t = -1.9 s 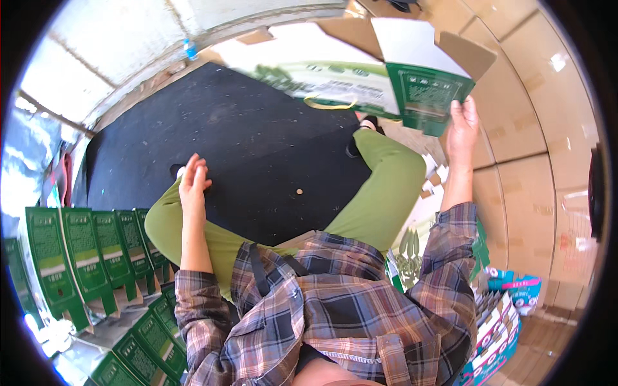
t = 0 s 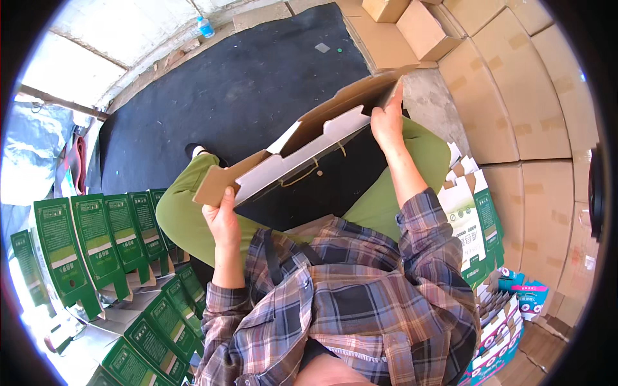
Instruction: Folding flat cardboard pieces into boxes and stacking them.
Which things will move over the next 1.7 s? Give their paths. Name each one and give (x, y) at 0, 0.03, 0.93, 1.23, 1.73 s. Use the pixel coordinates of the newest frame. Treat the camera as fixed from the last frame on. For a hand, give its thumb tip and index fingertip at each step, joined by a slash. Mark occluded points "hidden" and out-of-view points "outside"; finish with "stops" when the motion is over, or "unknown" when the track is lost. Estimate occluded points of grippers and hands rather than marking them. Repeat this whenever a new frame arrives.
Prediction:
green and white cardboard box: (301, 145) (302, 145) (309, 164) (314, 157) (285, 153)
left hand: (228, 188)/(224, 174) (231, 187)/(227, 173) (260, 196)/(259, 168) (271, 178)/(272, 158) (208, 150)/(209, 144)
right hand: (378, 108)/(398, 76) (379, 109)/(398, 78) (369, 118)/(391, 85) (370, 119)/(390, 87) (380, 136)/(376, 100)

